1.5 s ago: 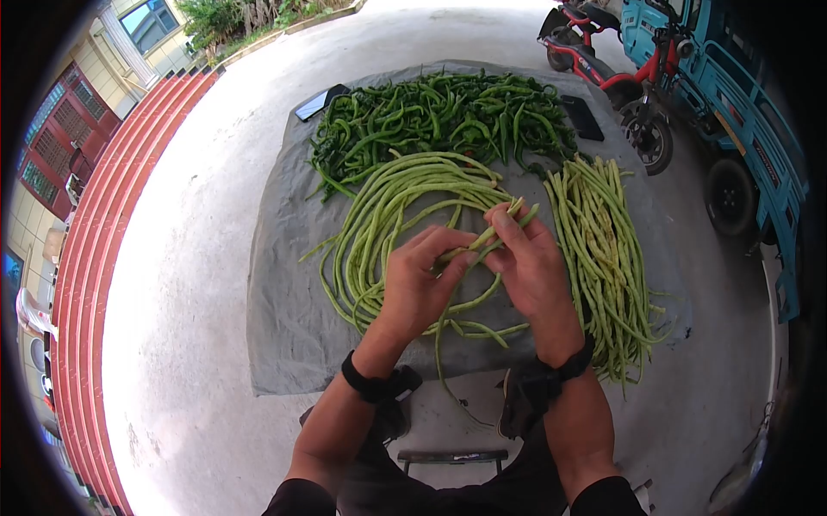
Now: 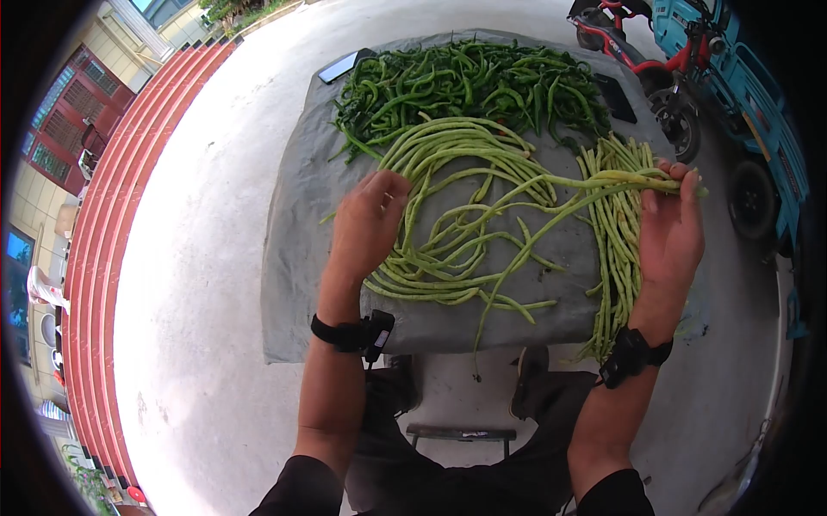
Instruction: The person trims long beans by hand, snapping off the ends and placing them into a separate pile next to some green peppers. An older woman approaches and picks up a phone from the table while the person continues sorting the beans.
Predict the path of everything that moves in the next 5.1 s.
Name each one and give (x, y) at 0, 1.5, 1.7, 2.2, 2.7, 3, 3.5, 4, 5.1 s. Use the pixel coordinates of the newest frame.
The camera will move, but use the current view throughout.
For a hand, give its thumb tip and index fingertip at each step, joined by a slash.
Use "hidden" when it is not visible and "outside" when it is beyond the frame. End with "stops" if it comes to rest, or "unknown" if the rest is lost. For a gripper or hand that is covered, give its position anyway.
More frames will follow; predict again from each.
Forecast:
bunch of long green beans: (607, 186) (580, 258) (559, 286) (566, 259) (546, 270) (547, 268) (560, 258) (564, 259) (620, 244)
long green bean: hidden (390, 119) (474, 101) (518, 203) (510, 189) (518, 199) (549, 230) (543, 242) (487, 198)
left hand: (405, 199)/(402, 189) (362, 171)/(351, 169) (437, 217)/(414, 197) (431, 245)/(428, 225) (509, 211)/(510, 195) (506, 220)/(515, 209) (506, 255)/(522, 236) (510, 262)/(520, 241) (348, 199)/(342, 178)
right hand: (697, 179)/(677, 170) (640, 164)/(614, 186) (589, 166)/(562, 190) (610, 169)/(588, 156) (555, 184)/(550, 153) (581, 166)/(556, 154) (620, 166)/(589, 161) (626, 164)/(600, 172) (721, 192)/(706, 193)

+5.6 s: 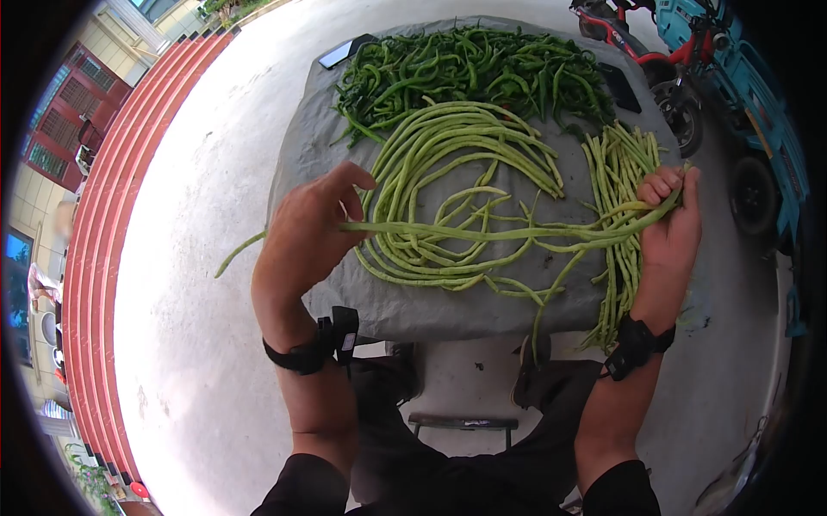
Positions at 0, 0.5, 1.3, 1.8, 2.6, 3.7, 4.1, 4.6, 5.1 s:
bunch of long green beans: (594, 240) (595, 243) (612, 256) (573, 279) (548, 281) (594, 265) (594, 264) (587, 266) (587, 270)
long green bean: (459, 233) (489, 251) hidden hidden hidden hidden hidden hidden hidden
long green bean: hidden hidden (464, 228) (503, 208) (505, 206) hidden hidden hidden hidden
left hand: (361, 229)/(365, 188) (411, 217)/(419, 201) (423, 233)/(426, 228) (459, 206)/(464, 194) (492, 193)/(497, 179) (408, 205)/(403, 188) (371, 194)/(375, 175) (408, 186)/(422, 160) (421, 177)/(423, 172)
right hand: (694, 170)/(679, 177) (686, 164)/(671, 172) (692, 162)/(679, 174) (554, 177)/(551, 184) (499, 212)/(503, 189) (610, 159)/(606, 170) (609, 160)/(604, 171) (599, 161)/(594, 172) (595, 165)/(587, 179)

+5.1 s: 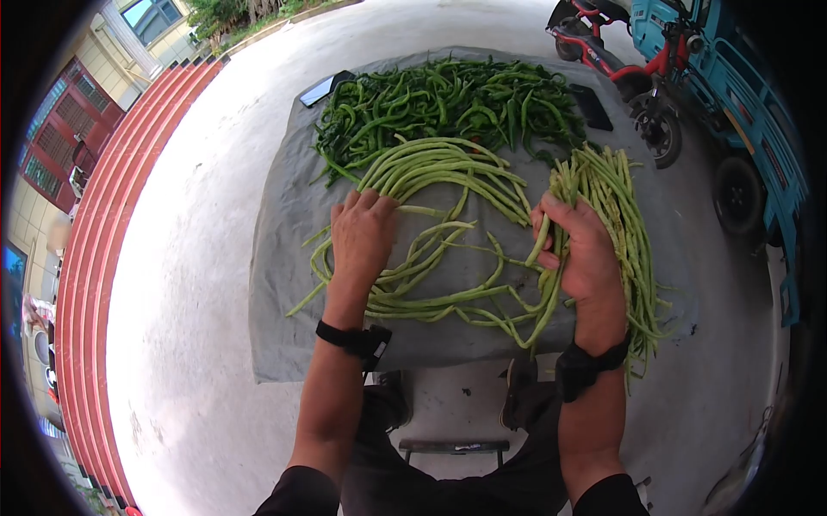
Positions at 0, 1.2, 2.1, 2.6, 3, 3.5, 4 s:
bunch of long green beans: (548, 297) (516, 286) (549, 268) (559, 261) (573, 266) (565, 273) (551, 271)
long green bean: (416, 210) (495, 226) (499, 228) (489, 219) (453, 210) (462, 260) (480, 288)
left hand: (391, 215)/(393, 210) (477, 248)/(482, 231) (448, 263)/(451, 252) (411, 252)/(411, 240) (369, 237)/(346, 203) (362, 277)/(360, 261) (390, 227)/(390, 218)
right hand: (552, 194)/(545, 208) (526, 191)/(513, 193) (596, 178)/(580, 180) (626, 184)/(607, 183) (653, 190)/(646, 196) (626, 185)/(616, 195) (617, 183)/(607, 189)

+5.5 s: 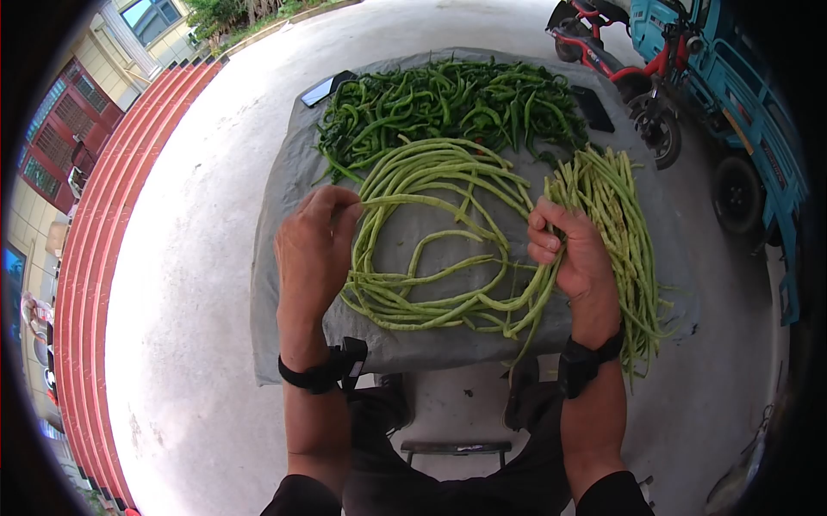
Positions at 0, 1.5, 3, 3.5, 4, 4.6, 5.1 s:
bunch of long green beans: (534, 295) (505, 289) (537, 274) (546, 276) (536, 272) (548, 278) (548, 285)
long green bean: (426, 200) (498, 216) (522, 256) (525, 271) (463, 247) (492, 291) hidden
left hand: (356, 209)/(350, 203) (495, 253)/(483, 224) (499, 291)/(495, 266) (488, 321)/(489, 292) (354, 247)/(344, 246) (398, 260)/(399, 246) (397, 278)/(395, 272)
right hand: (546, 200)/(545, 212) (509, 212)/(511, 201) (580, 188)/(574, 192) (608, 187)/(603, 184) (620, 186)/(614, 188) (630, 192)/(612, 185) (620, 194)/(603, 193)

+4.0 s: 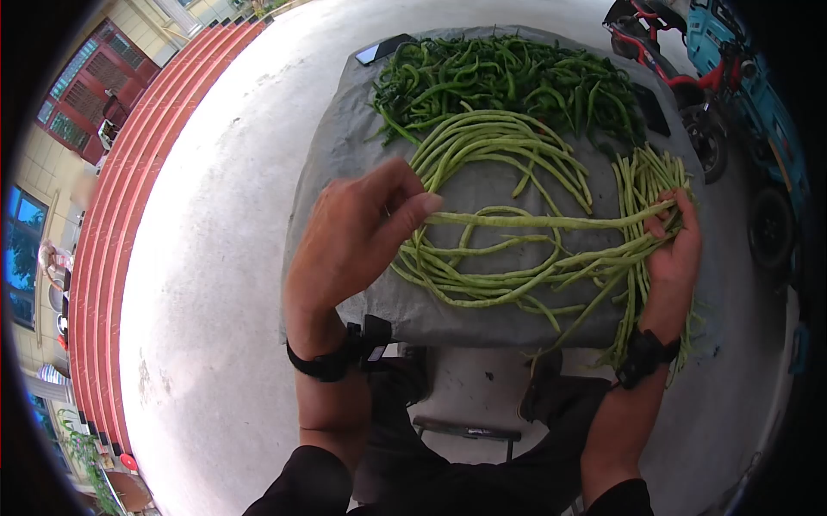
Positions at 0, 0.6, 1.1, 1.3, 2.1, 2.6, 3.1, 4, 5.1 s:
bunch of long green beans: (588, 262) (607, 269) (609, 275) (608, 272) (604, 271) (610, 271) (610, 275) (588, 278) (592, 266)
long green bean: (530, 222) (551, 273) hidden hidden hidden hidden hidden hidden hidden
long green bean: hidden hidden hidden hidden (481, 193) (466, 184) (431, 217) (555, 165) (589, 225)
left hand: (422, 205)/(409, 202) (453, 228)/(457, 213) (450, 246)/(449, 240) (445, 243)/(450, 236) (497, 295)/(506, 283) (467, 195)/(456, 168) (436, 191)/(436, 176) (500, 171)/(513, 173) (562, 248)/(562, 237)
right hand: (679, 191)/(674, 192) (695, 197)/(680, 187) (687, 197)/(671, 193) (683, 195)/(670, 188) (680, 195)/(668, 190) (678, 195)/(666, 190) (674, 194)/(661, 188) (628, 185)/(624, 179) (659, 184)/(641, 163)

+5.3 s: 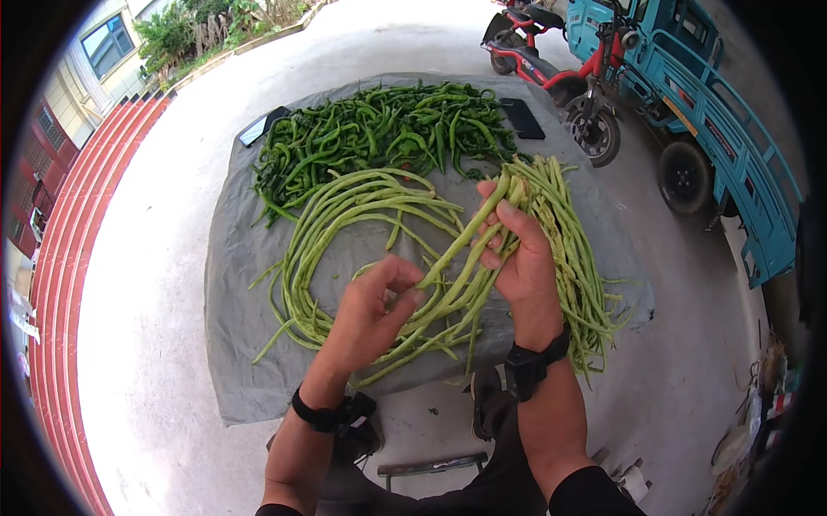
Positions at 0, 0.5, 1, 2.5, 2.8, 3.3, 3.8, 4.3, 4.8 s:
bunch of long green beans: (455, 297) (452, 290) (456, 279) (516, 299) (558, 306) (657, 304) (757, 361) (621, 255) (568, 245)
left hand: (419, 296)/(418, 283) (417, 288)/(423, 261) (438, 287)/(443, 273) (447, 350)/(446, 305) (452, 364)/(450, 281) (424, 292)/(427, 277) (386, 281)/(391, 270) (380, 279)/(385, 269) (333, 259)/(334, 251)
right hand: (504, 204)/(484, 187) (492, 200)/(475, 195) (483, 197)/(467, 201) (678, 203)/(663, 198) (716, 214)/(705, 209) unknown

